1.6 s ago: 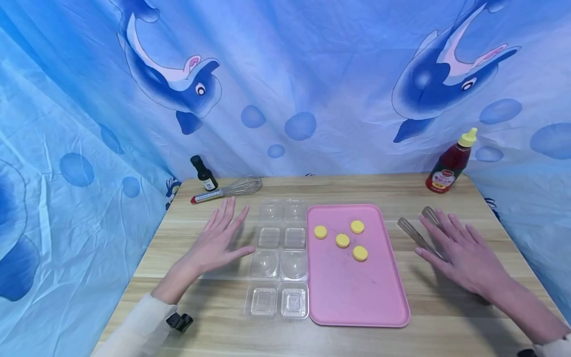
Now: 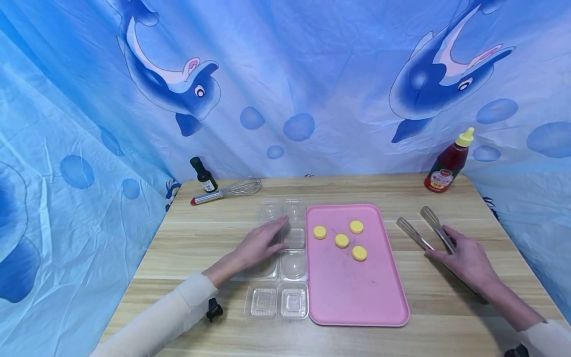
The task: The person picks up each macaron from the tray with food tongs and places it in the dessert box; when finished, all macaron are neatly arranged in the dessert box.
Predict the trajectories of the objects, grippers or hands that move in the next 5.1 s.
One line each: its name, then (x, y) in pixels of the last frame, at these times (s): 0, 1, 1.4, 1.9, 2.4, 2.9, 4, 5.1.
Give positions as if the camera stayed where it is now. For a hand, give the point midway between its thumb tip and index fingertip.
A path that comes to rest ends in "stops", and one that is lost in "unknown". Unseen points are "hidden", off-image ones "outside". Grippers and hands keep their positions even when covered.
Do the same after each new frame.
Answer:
metal food tongs: (446, 255) (429, 246) (411, 247) (405, 248) (401, 247) (402, 246) (338, 237) (335, 236)
yellow macaron: (356, 227) (356, 227) (356, 227) (356, 227) (356, 227) (356, 226) (297, 230) (295, 233)
right hand: (436, 241) (416, 238) (393, 241) (385, 243) (382, 243) (384, 241) (317, 237) (313, 237)

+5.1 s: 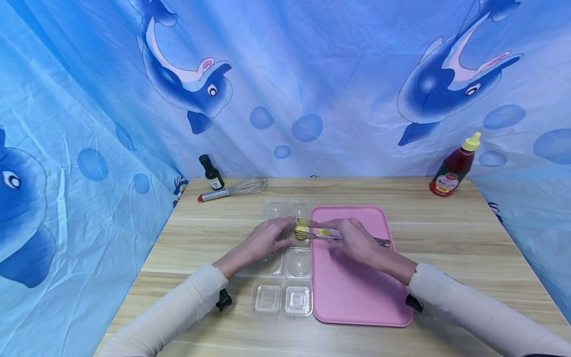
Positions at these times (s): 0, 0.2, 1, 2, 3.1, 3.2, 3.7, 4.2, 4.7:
metal food tongs: (342, 235) (341, 236) (357, 233) (369, 241) (369, 239) (369, 238) (356, 229) (334, 230) (318, 230)
yellow macaron: (324, 232) (324, 232) (324, 232) (324, 232) (324, 231) (324, 229) (313, 222) (292, 226) (277, 228)
right hand: (320, 236) (319, 236) (336, 233) (348, 239) (347, 239) (347, 238) (334, 228) (310, 230) (297, 231)

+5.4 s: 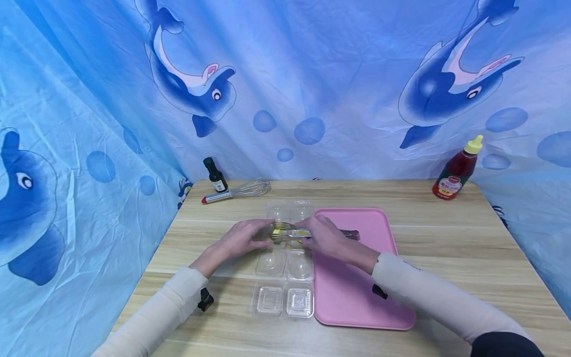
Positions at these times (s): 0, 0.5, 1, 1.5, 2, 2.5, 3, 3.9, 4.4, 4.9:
metal food tongs: (315, 233) (313, 232) (311, 232) (311, 232) (310, 231) (310, 227) (309, 230) (310, 230) (321, 226) (368, 225)
right hand: (295, 234) (292, 235) (288, 235) (285, 237) (286, 238) (294, 236) (286, 239) (293, 238) (299, 228) (339, 223)

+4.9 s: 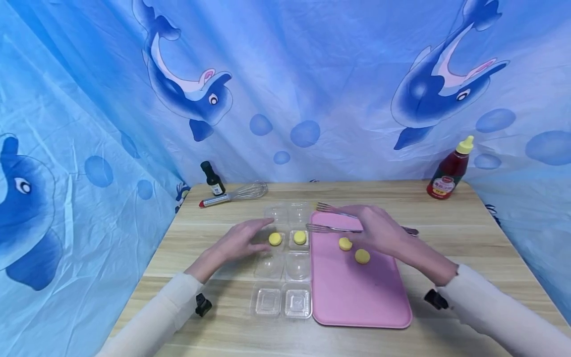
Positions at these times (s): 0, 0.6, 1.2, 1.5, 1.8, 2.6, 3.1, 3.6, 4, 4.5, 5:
metal food tongs: (363, 225) (400, 253) (396, 256) (395, 256) (395, 254) (393, 253) (379, 264) (359, 289) (351, 295) stops
yellow macaron: (345, 243) (345, 243) (345, 243) (345, 243) (345, 243) (344, 241) (326, 257) (306, 293) (298, 301) (297, 299) (293, 300)
left hand: (267, 236) (283, 266) (288, 304) stops
right hand: (335, 224) (376, 251) (371, 255) (371, 254) (370, 253) (368, 253) (353, 266) (336, 295) (326, 303) stops

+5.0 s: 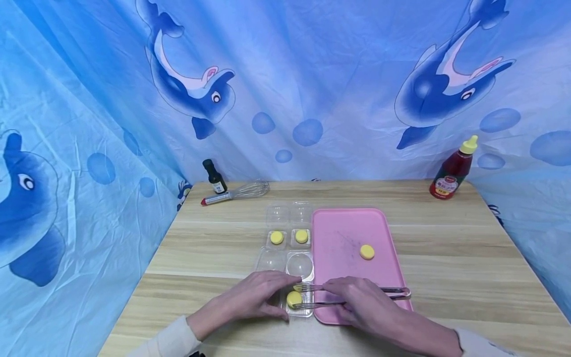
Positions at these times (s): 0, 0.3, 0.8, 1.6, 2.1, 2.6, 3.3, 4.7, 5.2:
metal food tongs: (351, 295) (346, 297) (344, 296) (356, 294) (389, 276) (411, 261) (419, 262) (391, 258) (352, 267)
yellow macaron: (367, 252) (367, 252) (367, 252) (367, 252) (367, 252) (367, 252) (367, 251) (338, 256) (301, 274)
left hand: (290, 302) (290, 302) (290, 302) (290, 302) (290, 300) (271, 289) (260, 297) stops
right hand: (327, 298) (320, 300) (314, 301) (326, 299) (359, 278) (382, 259) (390, 263) (363, 261) (328, 274)

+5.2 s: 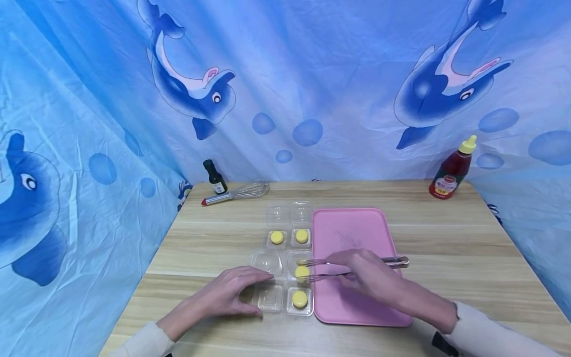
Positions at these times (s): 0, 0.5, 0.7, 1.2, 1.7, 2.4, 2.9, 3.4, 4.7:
metal food tongs: (352, 266) (322, 277) (318, 278) (314, 278) (313, 279) (335, 269) (403, 248) (439, 247) (446, 255)
yellow macaron: (302, 273) (274, 291) (272, 294) stops
right hand: (328, 273) (298, 289) (294, 289) (293, 290) (293, 291) (311, 277) (377, 241) (425, 236) (436, 230)

